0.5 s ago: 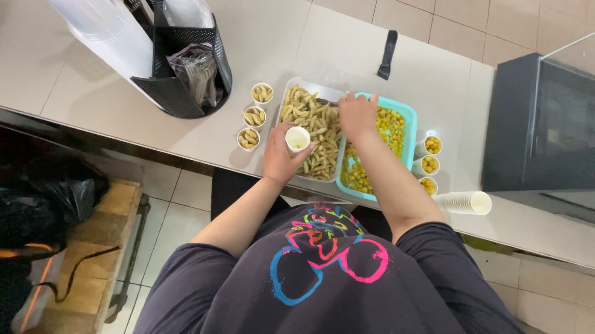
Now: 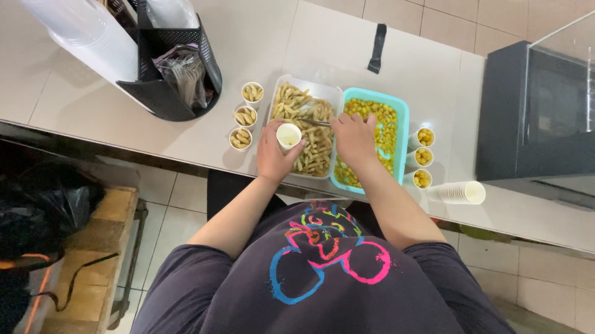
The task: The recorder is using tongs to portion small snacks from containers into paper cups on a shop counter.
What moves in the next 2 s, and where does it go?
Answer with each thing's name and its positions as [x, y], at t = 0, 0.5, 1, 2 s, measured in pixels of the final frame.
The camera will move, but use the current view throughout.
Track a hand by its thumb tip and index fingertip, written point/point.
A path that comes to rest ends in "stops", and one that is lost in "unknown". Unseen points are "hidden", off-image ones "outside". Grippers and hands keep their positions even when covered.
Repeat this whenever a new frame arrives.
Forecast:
metal tongs: [321, 123] [338, 155] [323, 145] [332, 120]
right hand: [342, 132]/[332, 120] [362, 159]/[351, 152] [339, 157]/[332, 145] [346, 137]/[345, 125]

